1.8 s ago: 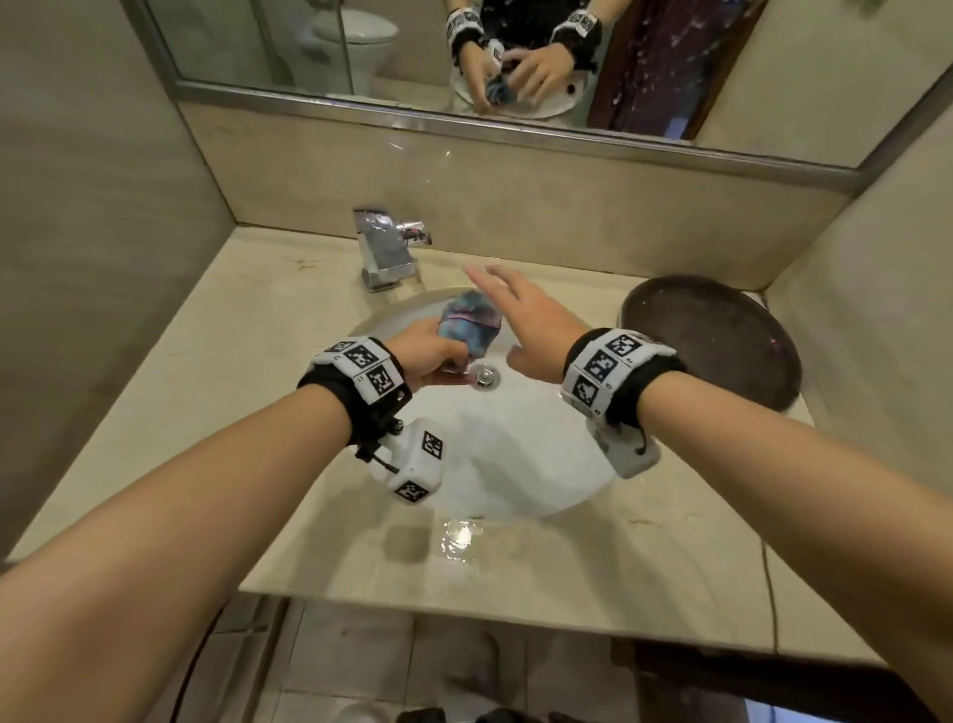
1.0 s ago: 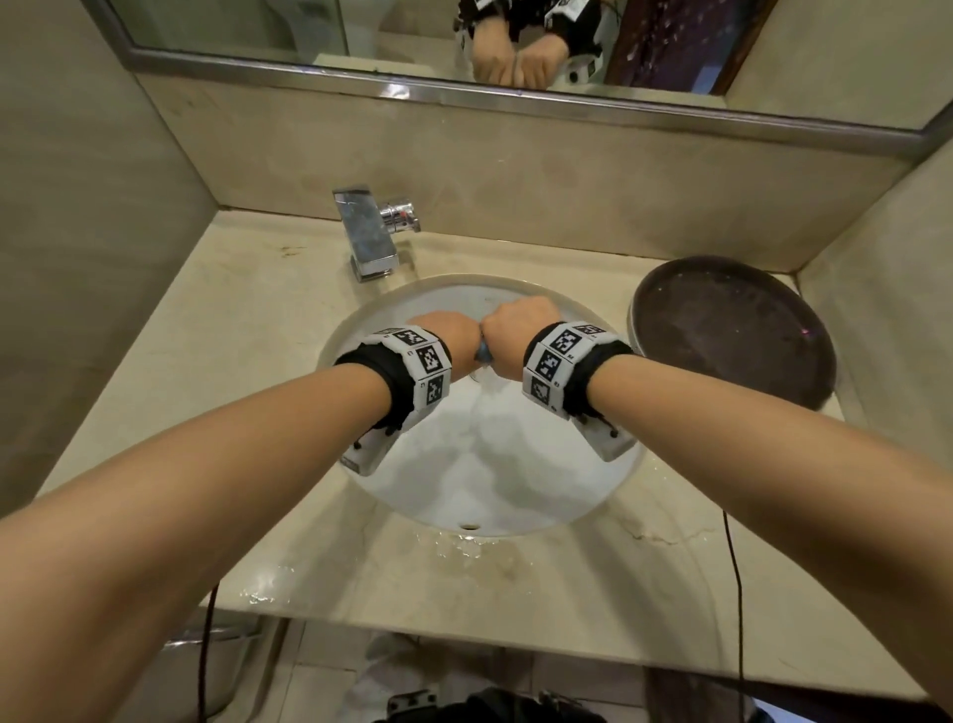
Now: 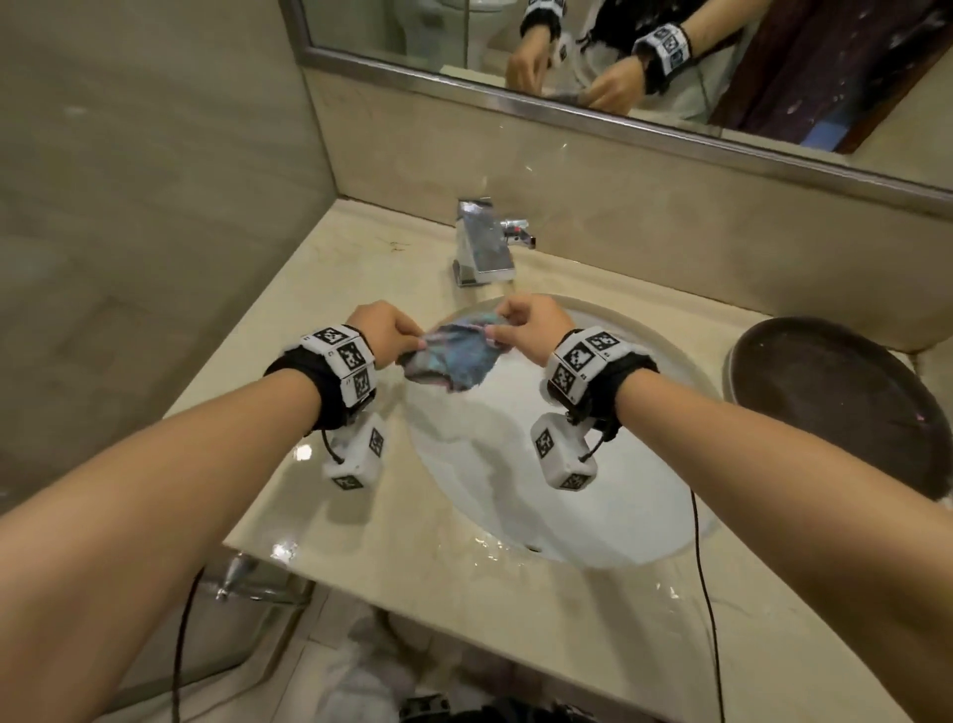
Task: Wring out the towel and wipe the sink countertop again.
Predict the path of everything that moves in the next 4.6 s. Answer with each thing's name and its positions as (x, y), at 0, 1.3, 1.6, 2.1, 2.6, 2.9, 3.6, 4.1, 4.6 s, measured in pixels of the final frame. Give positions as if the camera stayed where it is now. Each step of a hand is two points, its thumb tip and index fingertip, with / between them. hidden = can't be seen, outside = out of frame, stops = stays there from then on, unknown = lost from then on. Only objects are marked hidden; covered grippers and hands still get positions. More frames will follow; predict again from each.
blue and pink towel: (457, 353) (328, 248) (342, 318) (367, 294) (392, 232) (395, 229) (364, 303) (323, 441) (304, 473)
left hand: (425, 341)/(423, 344) (229, 218)/(250, 234) (284, 274)/(281, 282) (347, 320)/(349, 286) (379, 252)/(380, 227) (380, 247)/(383, 223) (344, 322)/(355, 289) (301, 472)/(309, 424) (278, 507)/(292, 454)
right hand: (483, 332)/(493, 329) (388, 224)/(370, 217) (392, 284)/(381, 284) (365, 327)/(374, 297) (391, 255)/(401, 234) (392, 254)/(402, 231) (366, 334)/(373, 301) (325, 490)/(330, 441) (304, 526)/(314, 472)

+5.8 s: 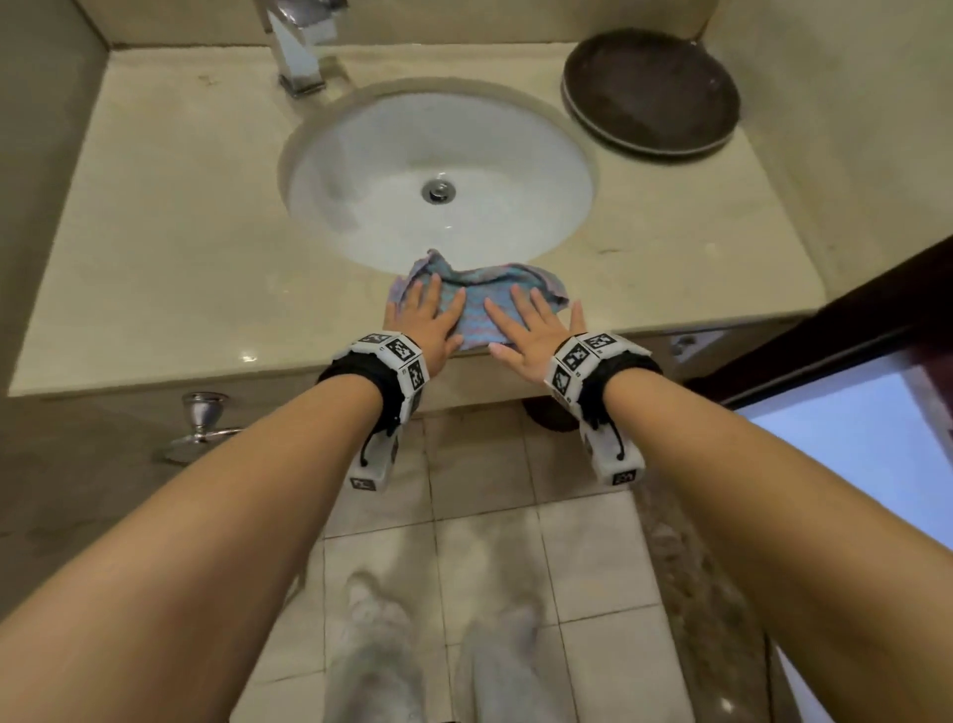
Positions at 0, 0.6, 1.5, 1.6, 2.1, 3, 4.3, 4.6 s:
blue and pink towel: (478, 298) (658, 267) (726, 195) (732, 202) (730, 276) (708, 217) (666, 229) (638, 275)
left hand: (459, 333)/(458, 288) (635, 288)/(638, 249) (704, 216)/(713, 188) (709, 223)/(720, 195) (709, 299)/(720, 264) (685, 234)/(695, 208) (641, 251)/(651, 229) (607, 299)/(623, 280)
right hand: (486, 343)/(484, 301) (656, 307)/(659, 270) (717, 225)/(736, 202) (719, 236)/(743, 212) (721, 316)/(744, 280) (706, 243)/(718, 219) (679, 261)/(676, 224) (663, 308)/(642, 266)

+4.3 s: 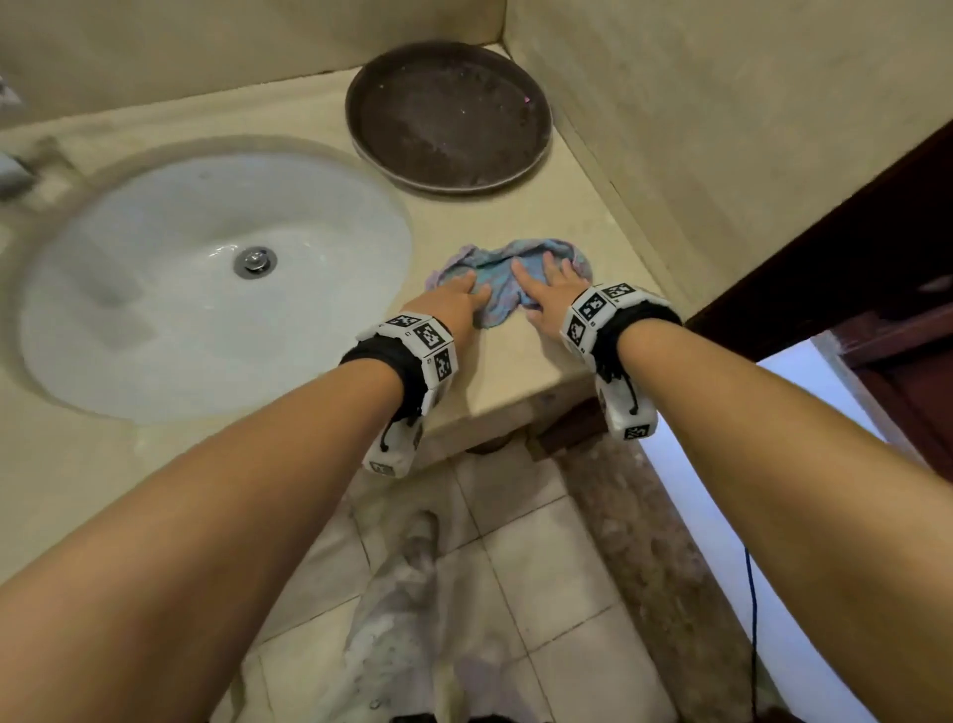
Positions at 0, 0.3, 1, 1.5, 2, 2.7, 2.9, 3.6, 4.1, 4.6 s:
blue and pink towel: (502, 277) (477, 342) (379, 271) (237, 83) (263, 111) (138, 136) (151, 131) (286, 102) (265, 123) (128, 201)
left hand: (475, 313)/(486, 280) (439, 388)/(459, 354) (310, 302)/(350, 292) (169, 94)/(199, 82) (235, 138)/(238, 115) (120, 167)/(82, 135) (140, 153)/(100, 129) (276, 124)/(253, 98) (221, 156)/(226, 147) (148, 210)/(122, 175)
right hand: (526, 307)/(517, 263) (516, 368)/(486, 323) (411, 282)/(394, 262) (273, 61)/(258, 57) (280, 134)/(292, 104) (173, 155)/(152, 122) (194, 155)/(172, 117) (312, 114)/(312, 85) (314, 109)/(313, 111) (110, 151)/(99, 153)

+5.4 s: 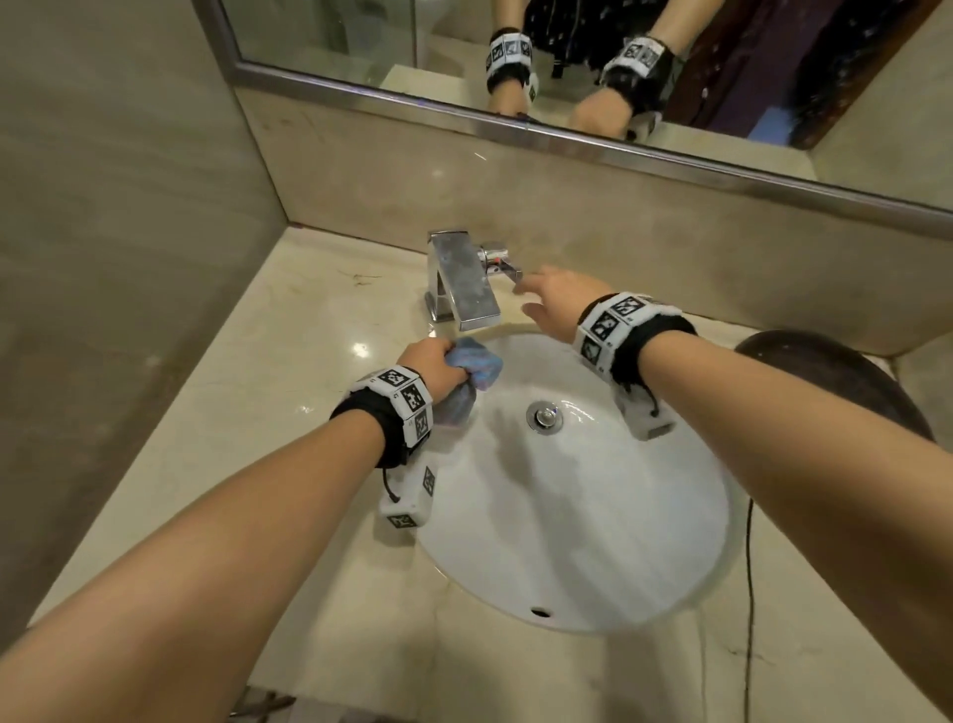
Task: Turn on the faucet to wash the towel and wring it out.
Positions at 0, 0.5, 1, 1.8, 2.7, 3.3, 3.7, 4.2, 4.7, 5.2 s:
blue and pink towel: (466, 376) (466, 369) (470, 366) (476, 388) (494, 393) (482, 406) (482, 399) (483, 394) (479, 395) (469, 402)
left hand: (464, 370)/(459, 359) (465, 361)/(458, 348) (467, 354)/(463, 340) (474, 378)/(471, 363) (470, 389)/(461, 374) (470, 389)/(470, 378) (470, 385)/(462, 367) (470, 350)/(455, 369) (452, 353)/(459, 371) (467, 366)/(481, 371)
right hand: (529, 300)/(523, 286) (511, 277)/(514, 273) (503, 276)/(532, 297) (513, 328)/(518, 341) (502, 383)/(510, 368) (489, 382)/(499, 380) (495, 369)/(506, 365) (489, 333)/(499, 365) (486, 355)/(491, 363) (475, 355)/(457, 366)

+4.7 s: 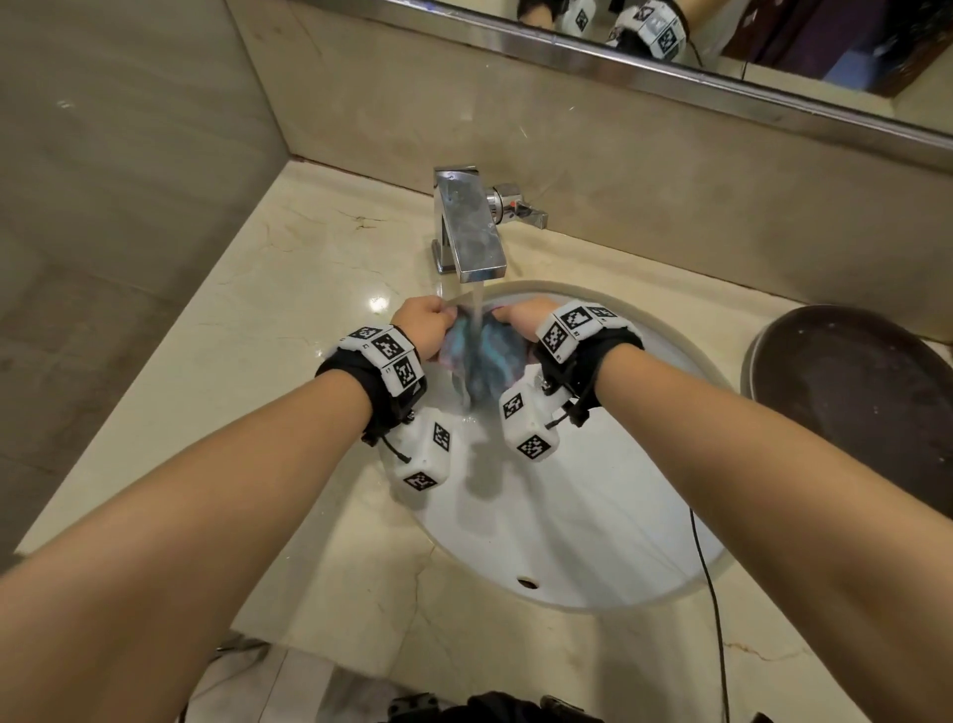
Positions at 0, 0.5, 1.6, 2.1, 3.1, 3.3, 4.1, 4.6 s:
blue and pink towel: (481, 355) (470, 362) (489, 371) (493, 384) (483, 376) (503, 374) (507, 365) (500, 353)
left hand: (455, 308)/(461, 328) (470, 323)/(485, 329) (447, 343)/(454, 335) (457, 325)/(475, 325) (443, 354)/(462, 328) (441, 350)/(459, 344) (453, 323)/(464, 322) (473, 332)/(488, 334)
right hand: (492, 313)/(497, 322) (480, 311)/(458, 322) (521, 353)/(516, 349) (482, 359)/(488, 380) (512, 340)/(524, 343) (521, 332)/(533, 343) (557, 404)/(557, 394) (523, 328)/(507, 333)

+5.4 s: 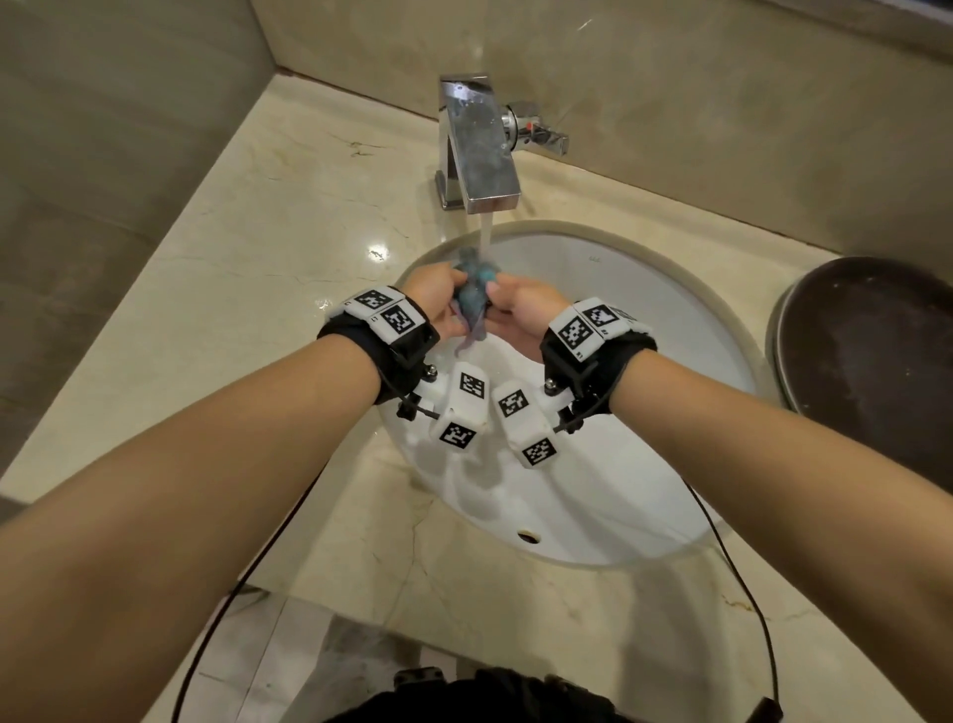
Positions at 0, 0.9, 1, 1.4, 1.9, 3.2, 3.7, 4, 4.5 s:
blue and pink towel: (474, 292) (486, 296) (493, 300) (492, 297) (475, 297) (489, 285) (488, 291) (485, 299) (471, 291)
left hand: (470, 281)/(490, 279) (478, 274)/(498, 277) (485, 275)/(506, 277) (488, 270)/(511, 272) (474, 262)/(498, 265) (458, 255)/(467, 253) (468, 250)/(487, 264) (472, 252)/(516, 273) (458, 259)/(485, 255)
right hand: (493, 297)/(480, 296) (494, 278)/(482, 279) (498, 276)/(485, 276) (504, 275)/(492, 277) (494, 282)/(476, 283) (511, 264)/(511, 262) (501, 272)/(483, 270) (494, 288)/(480, 285) (487, 293)/(472, 286)

